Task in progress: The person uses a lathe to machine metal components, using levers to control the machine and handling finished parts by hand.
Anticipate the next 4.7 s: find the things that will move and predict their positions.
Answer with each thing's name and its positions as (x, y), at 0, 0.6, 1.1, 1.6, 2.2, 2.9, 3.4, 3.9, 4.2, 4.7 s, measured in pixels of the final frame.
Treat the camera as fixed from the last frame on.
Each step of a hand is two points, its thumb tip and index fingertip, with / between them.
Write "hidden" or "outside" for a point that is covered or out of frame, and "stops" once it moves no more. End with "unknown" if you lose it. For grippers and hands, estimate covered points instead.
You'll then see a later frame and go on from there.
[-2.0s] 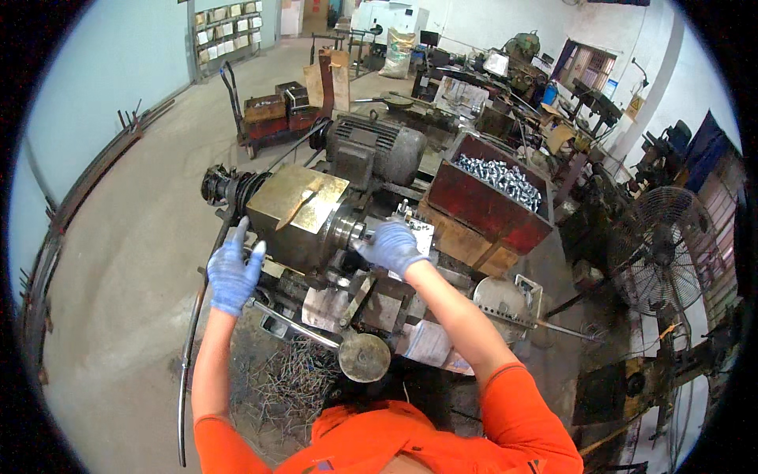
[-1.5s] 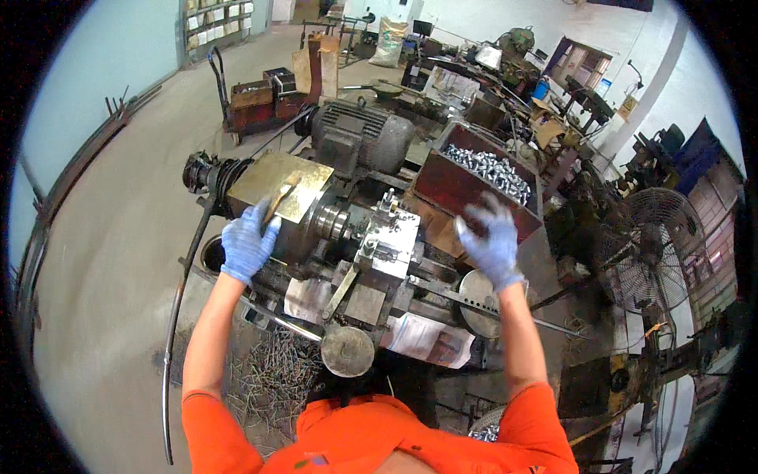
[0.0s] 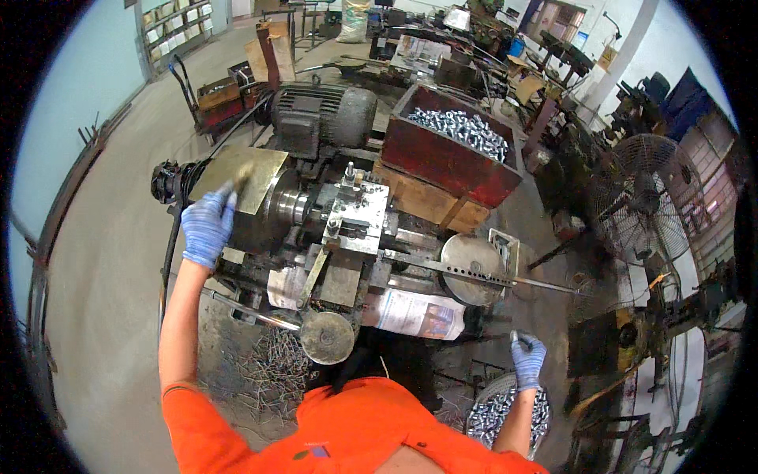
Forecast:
long bent steel clamping lever: (163, 294) (163, 294) (163, 294) (163, 294) (163, 294) (163, 294) (163, 294) (163, 294) (157, 335) (128, 298)
small shiny metal part: hidden hidden (496, 384) (512, 377) (403, 305) (327, 289) (321, 211) (313, 207) (303, 208) (314, 208)
left hand: (233, 197)/(230, 183) (185, 183)/(182, 170) (153, 225)/(152, 220) (158, 238)/(156, 229) (391, 299)/(397, 319) (326, 293)/(328, 283) (152, 311)/(148, 306) (156, 352)/(151, 349) (174, 370)/(167, 375) (118, 332)/(114, 322)
right hand: (513, 337)/(519, 338) (515, 393)/(519, 401) (492, 383)/(503, 390) (509, 373)/(520, 377) (399, 329)/(404, 318) (328, 321)/(327, 306) (309, 228)/(327, 215) (300, 228)/(318, 215) (287, 233)/(311, 216) (292, 228)/(324, 226)

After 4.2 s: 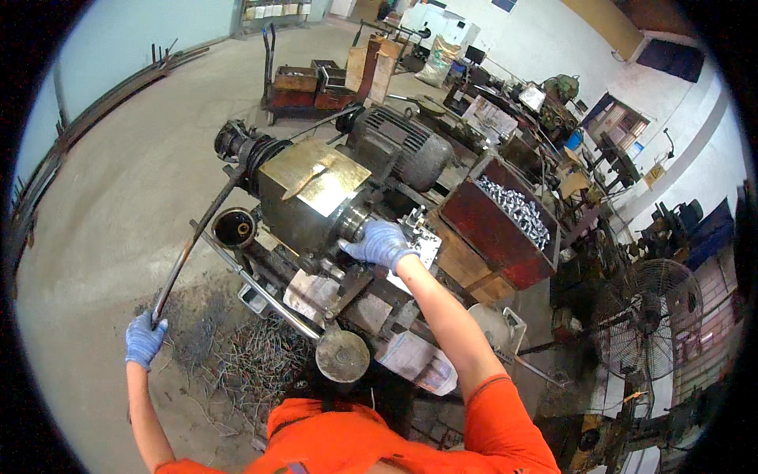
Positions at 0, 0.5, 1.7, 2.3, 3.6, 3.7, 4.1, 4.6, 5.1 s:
long bent steel clamping lever: (168, 284) (146, 231) (153, 250) stops
steel feed lever with large round disc: (539, 372) (539, 372) (535, 370) (532, 400) (497, 428) stops
left hand: (161, 322)/(152, 323) (116, 256)/(115, 244) (239, 286)/(235, 283) (213, 244)/(212, 255) (224, 241)/(221, 251) stops
right hand: (342, 246)/(366, 239) (348, 243)/(375, 253) (514, 368)/(520, 372) (519, 386)/(527, 389) outside outside outside outside outside

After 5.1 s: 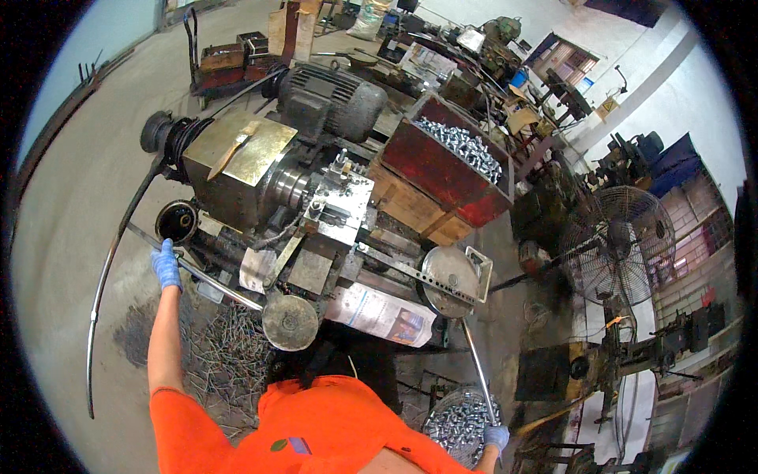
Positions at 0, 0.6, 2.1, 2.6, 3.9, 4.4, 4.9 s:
steel feed lever with large round disc: (480, 372) (472, 376) (471, 369) (506, 311) (514, 301) stops
left hand: (168, 236)/(171, 246) (166, 232)/(167, 244) (163, 237)/(166, 245) (171, 238)/(174, 251) (204, 294)/(198, 293) (168, 279)/(168, 275) (105, 286)/(104, 301)
right hand: (487, 425)/(496, 431) (487, 429)/(492, 429) (474, 395)/(484, 397) (510, 315)/(528, 312) (340, 241)/(335, 248) (364, 228)/(362, 229) (284, 203)/(309, 198)

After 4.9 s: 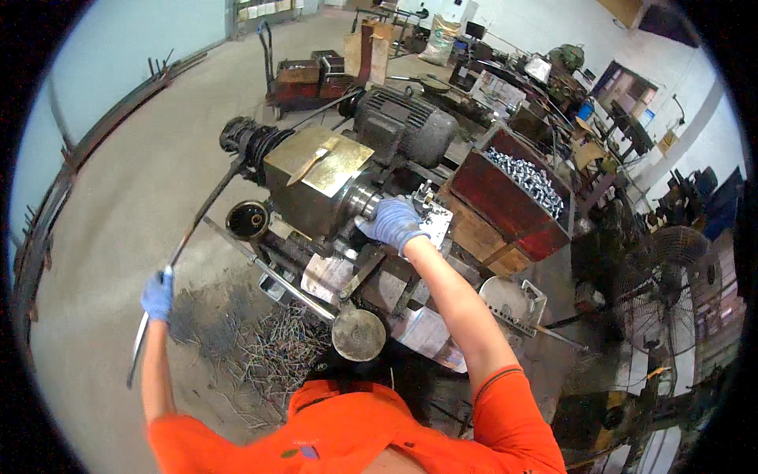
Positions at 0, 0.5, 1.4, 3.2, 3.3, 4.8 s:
long bent steel clamping lever: (175, 257) (195, 268) (189, 272) stops
small shiny metal part: hidden hidden hidden (525, 380) (525, 401) (426, 308)
left hand: (165, 268)/(161, 282) (198, 287)/(185, 283) (303, 186)/(299, 168) (289, 175)/(286, 159) (288, 171)/(284, 155) (425, 309)/(432, 289)
right hand: (358, 220)/(381, 218) (364, 218)/(386, 216) (460, 328)/(466, 321) (508, 384)/(508, 389) (519, 396)/(516, 402) (409, 337)/(418, 322)

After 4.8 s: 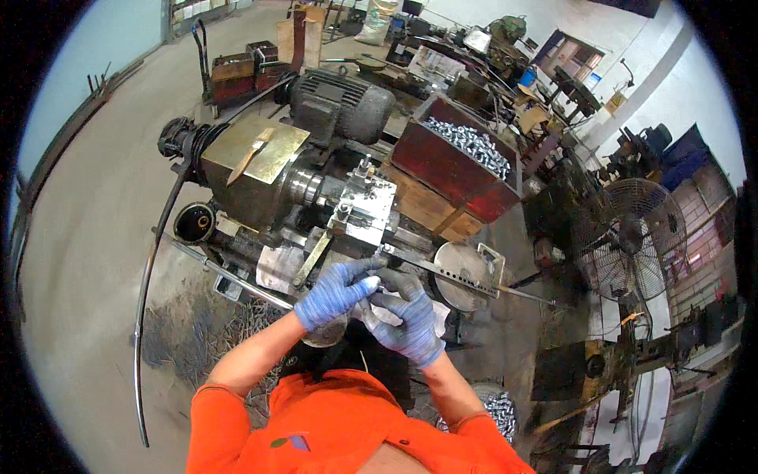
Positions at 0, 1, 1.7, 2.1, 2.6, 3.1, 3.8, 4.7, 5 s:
long bent steel clamping lever: (146, 281) (146, 281) (140, 295) (113, 251) (121, 268) stops
straight steel lever with small round hub: (235, 278) (235, 278) (235, 278) (235, 278) (235, 278) (235, 278) (226, 273) (224, 272) (220, 271)
steel feed lever with large round disc: (527, 295) (527, 295) (527, 295) (527, 295) (527, 295) (527, 295) (528, 305) (505, 366) (503, 365)
small shiny metal part: (379, 282) (324, 195) stops
left hand: (379, 284)/(384, 263) (128, 275)/(122, 259) (144, 325)/(136, 323) (99, 283)/(95, 271) (109, 301)/(105, 296) (169, 280)/(161, 273) (199, 275)/(194, 271) (218, 234)/(211, 235) (217, 233)/(211, 234)
right hand: (368, 315)/(374, 298) (312, 213)/(332, 195) (305, 212)/(326, 201) (307, 211)/(335, 204) (251, 395)/(213, 358) (402, 324)/(414, 305) (510, 304)/(523, 289) (514, 412)/(522, 417) (512, 415)/(521, 419)

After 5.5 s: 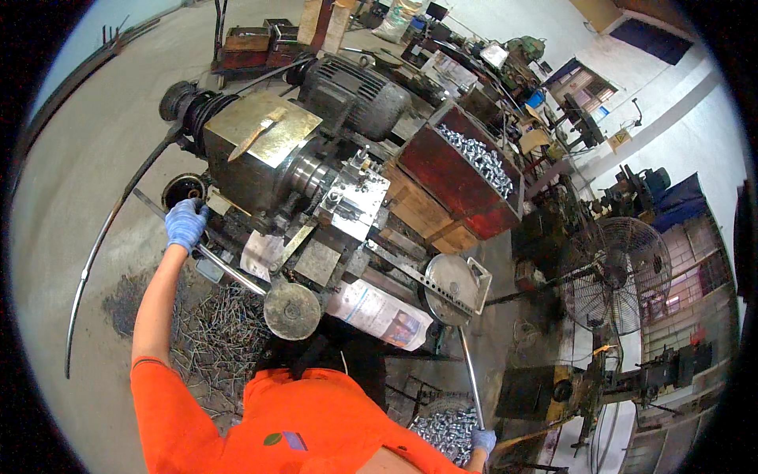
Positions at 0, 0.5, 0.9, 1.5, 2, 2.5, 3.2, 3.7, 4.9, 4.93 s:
straight steel lever with small round hub: (203, 249) (203, 249) (200, 249) (197, 247) (197, 246) (195, 246) (195, 247) (191, 247) (185, 257) (185, 257)
steel feed lever with large round disc: (471, 379) (472, 379) (467, 382) (463, 383) (462, 384) (464, 384) (462, 388) (469, 375) (508, 339) (508, 339)
shiny steel lathe tool slide: (355, 200) (357, 201) (350, 198) (347, 198) (346, 198) (344, 197) (344, 197) (334, 199) (339, 206) (339, 206)
left hand: (206, 206)/(198, 204) (207, 206)/(199, 204) (203, 205)/(195, 202) (201, 203)/(195, 200) (200, 202)/(195, 199) (201, 202)/(194, 198) (201, 204)/(195, 201) (198, 206)/(191, 202) (197, 268)/(188, 263) (205, 270)/(197, 265)
right hand: (476, 430)/(483, 435) (476, 430)/(482, 435) (471, 433)/(477, 437) (468, 434)/(475, 440) (465, 439)/(472, 442) (464, 439)/(470, 442) (460, 438)/(470, 442) (464, 385)/(475, 384) (427, 361)/(436, 364) (431, 364)/(439, 367)

